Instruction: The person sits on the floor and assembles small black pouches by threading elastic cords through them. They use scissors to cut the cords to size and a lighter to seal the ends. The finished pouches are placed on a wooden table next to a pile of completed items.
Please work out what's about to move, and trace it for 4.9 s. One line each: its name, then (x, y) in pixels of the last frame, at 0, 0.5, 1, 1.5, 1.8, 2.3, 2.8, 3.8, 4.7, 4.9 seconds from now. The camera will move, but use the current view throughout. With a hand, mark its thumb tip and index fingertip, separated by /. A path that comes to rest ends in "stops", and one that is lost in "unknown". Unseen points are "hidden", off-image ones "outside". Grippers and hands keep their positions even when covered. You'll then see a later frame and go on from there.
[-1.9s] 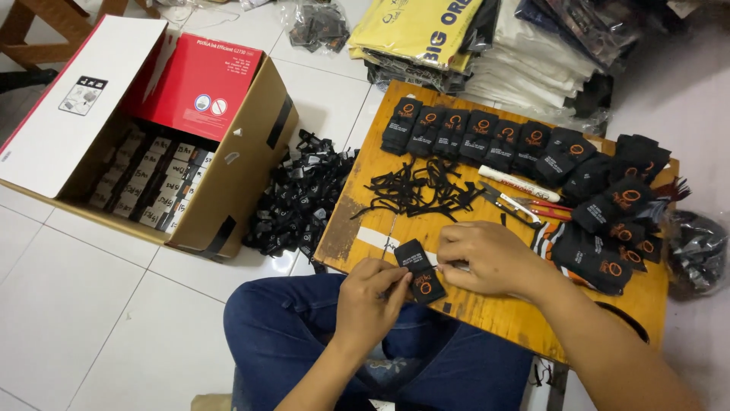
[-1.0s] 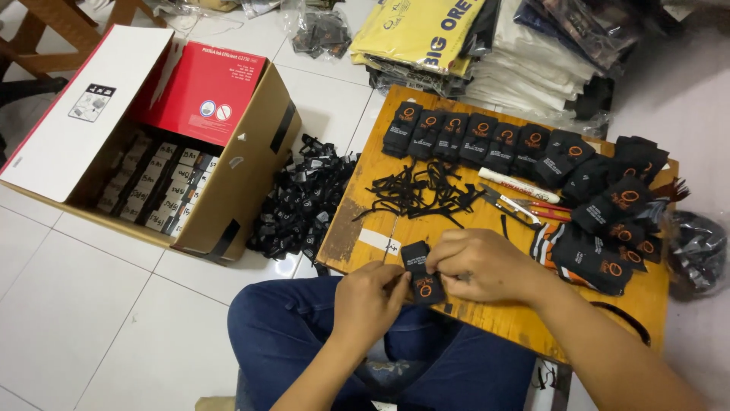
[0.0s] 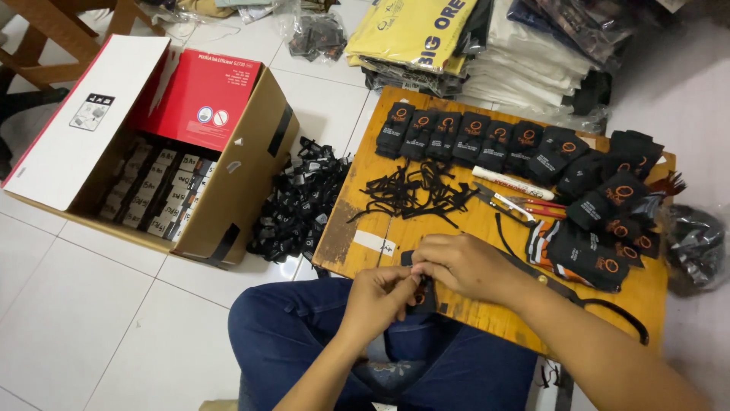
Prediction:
left hand: (416, 280)/(424, 284) (416, 282)/(418, 278) (413, 278)/(411, 278) (410, 275)/(409, 272) (408, 273)/(407, 270) (408, 272)/(413, 277) (407, 268)/(411, 274) (407, 274)/(410, 277) (403, 280)/(405, 281) (401, 280)/(404, 282)
right hand: (419, 268)/(421, 268) (423, 288)/(415, 266) (428, 278)/(414, 261) (420, 265)/(410, 264) (420, 267)/(418, 265) (421, 267)/(416, 264) (431, 271)/(427, 269) (425, 275)/(425, 271) (437, 276)/(441, 272) (438, 275)/(443, 273)

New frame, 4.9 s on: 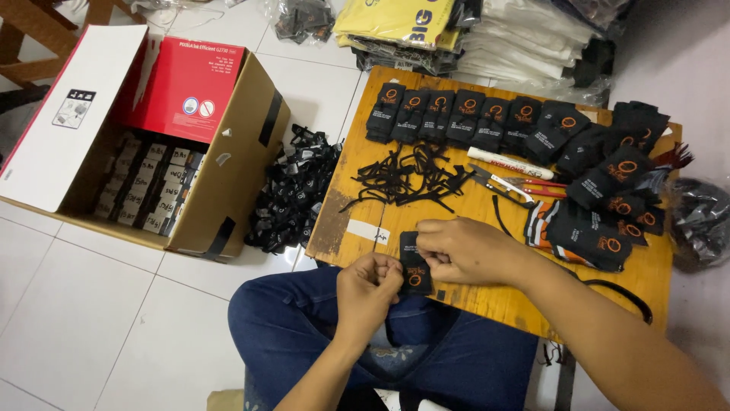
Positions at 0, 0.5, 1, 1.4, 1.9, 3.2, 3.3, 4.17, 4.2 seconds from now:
black fabric label with orange logo: (415, 264) (418, 263) (422, 272) (407, 251) (408, 246) (579, 128) (567, 138) (577, 137) (577, 137)
left hand: (398, 270)/(401, 272) (404, 284)/(402, 255) (417, 299)/(426, 285) (386, 255)/(387, 247) (400, 236)/(393, 238) (375, 231)/(372, 222) stops
right hand: (435, 264)/(441, 262) (428, 237)/(414, 223) (421, 253)/(410, 231) (425, 252)/(420, 240) (425, 247)/(415, 236) (570, 133)/(562, 114) (547, 165)/(551, 137) (517, 175)/(516, 165) (523, 176)/(519, 169)

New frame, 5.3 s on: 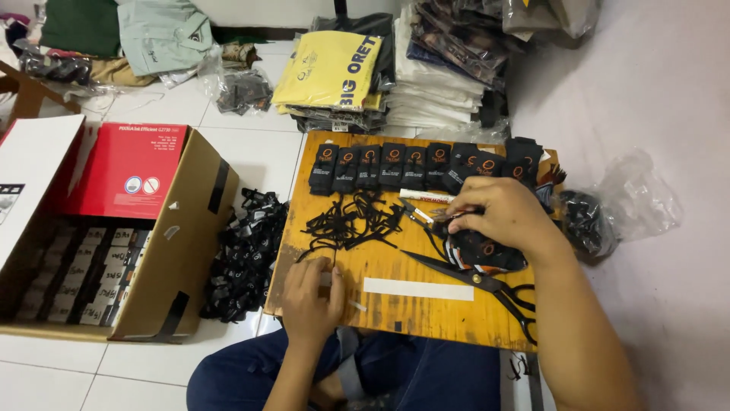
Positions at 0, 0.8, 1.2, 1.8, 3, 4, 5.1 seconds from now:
bunch of black fabric labels: (479, 211) (492, 186) (431, 186) (425, 194) (421, 195) (436, 206) (419, 196)
left hand: (334, 269)/(331, 264) (451, 248)/(436, 203) (427, 208)/(423, 201) (420, 201)/(419, 166) (417, 200)/(413, 167) (418, 193)/(416, 174) (415, 192)/(431, 181)
right hand: (456, 227)/(448, 214) (501, 157)/(494, 146) (444, 180)/(437, 161) (442, 205)/(446, 195) (423, 202)/(429, 178) (428, 187)/(440, 187) (417, 212)/(427, 209)

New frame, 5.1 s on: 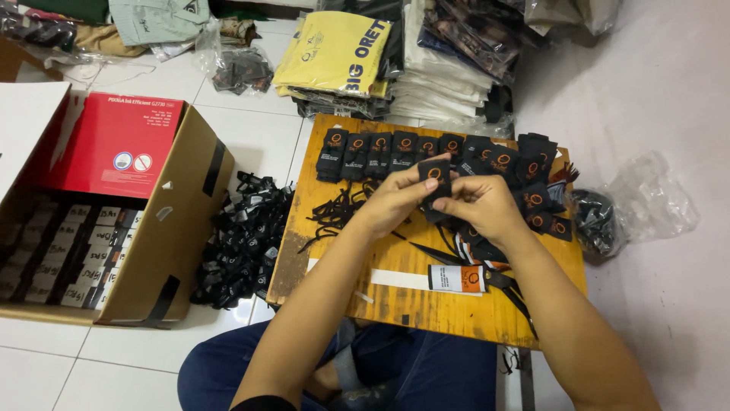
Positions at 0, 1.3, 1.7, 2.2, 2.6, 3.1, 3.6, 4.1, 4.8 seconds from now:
left hand: (435, 183)/(450, 173) (423, 165)/(436, 173) (436, 181)/(433, 178) (436, 185)/(438, 178) (426, 171)/(430, 173) (436, 180)/(435, 176) (399, 148)/(431, 174) (383, 153)/(434, 178) (445, 185)/(449, 182)
right hand: (434, 205)/(443, 202) (464, 173)/(475, 160) (449, 194)/(448, 180) (445, 194)/(439, 175) (449, 200)/(450, 195) (449, 196)/(448, 177) (448, 189)/(448, 185) (447, 188)/(443, 183) (443, 189)/(439, 177)

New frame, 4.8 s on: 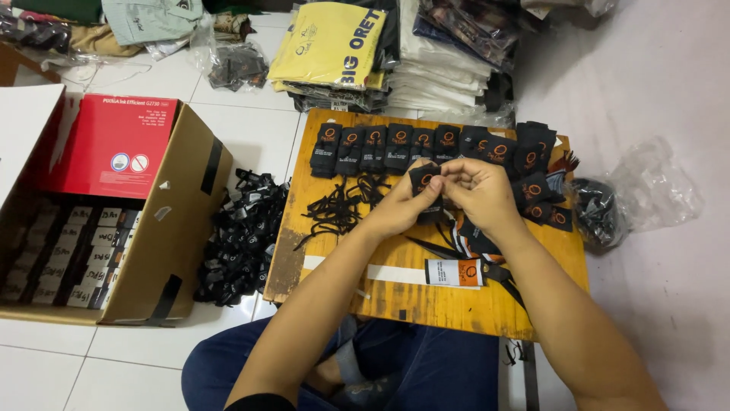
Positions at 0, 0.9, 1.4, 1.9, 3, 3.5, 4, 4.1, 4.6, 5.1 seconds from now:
bunch of black fabric labels: (427, 188) (399, 181) (402, 187) (407, 184) (410, 193) (409, 197) (409, 197) (408, 198) (401, 189) (394, 184)
left hand: (441, 179)/(445, 176) (390, 145)/(416, 155) (408, 154)/(424, 164) (433, 181)/(432, 172) (416, 170)/(436, 173) (419, 170)/(437, 169) (419, 172)/(436, 170) (417, 172)/(437, 168) (398, 158)/(421, 159) (388, 151)/(408, 155)
right hand: (440, 183)/(436, 171) (458, 207)/(455, 203) (456, 203)/(455, 191) (448, 178)/(467, 141) (434, 199)/(414, 199) (429, 203)/(409, 197) (431, 198)/(409, 190) (428, 199)/(407, 190) (409, 204)/(407, 198) (473, 202)/(478, 201)

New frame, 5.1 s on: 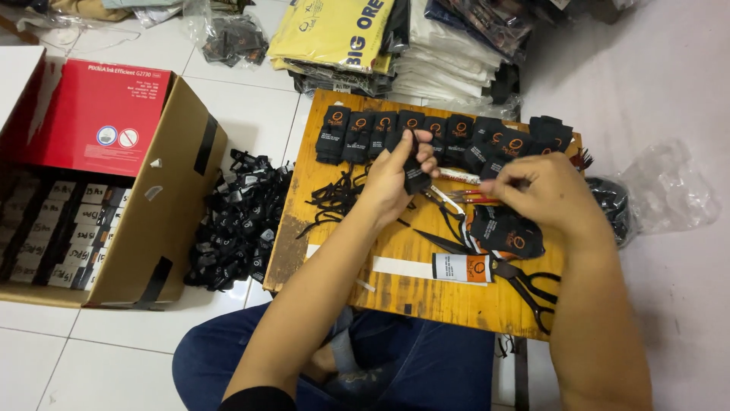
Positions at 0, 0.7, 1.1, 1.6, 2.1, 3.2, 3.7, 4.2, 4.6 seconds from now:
bunch of black fabric labels: (411, 166) (409, 169) (433, 173) (431, 171) (434, 172) (439, 176) (428, 173) (408, 165) (408, 168)
left hand: (407, 131)/(427, 136) (411, 133)/(424, 143) (467, 183)/(461, 172) (441, 151)/(447, 160) (462, 173)/(449, 167) (443, 152)/(457, 158) (425, 144)/(445, 159) (428, 143)/(431, 140) (414, 135)/(435, 137)
right hand: (492, 188)/(498, 188) (482, 183)/(487, 169) (481, 150)/(489, 127) (459, 167)/(464, 159) (449, 172)/(453, 164) (453, 166)/(464, 158) (438, 176)/(454, 160) (437, 225)/(458, 216) (435, 247)/(437, 233)

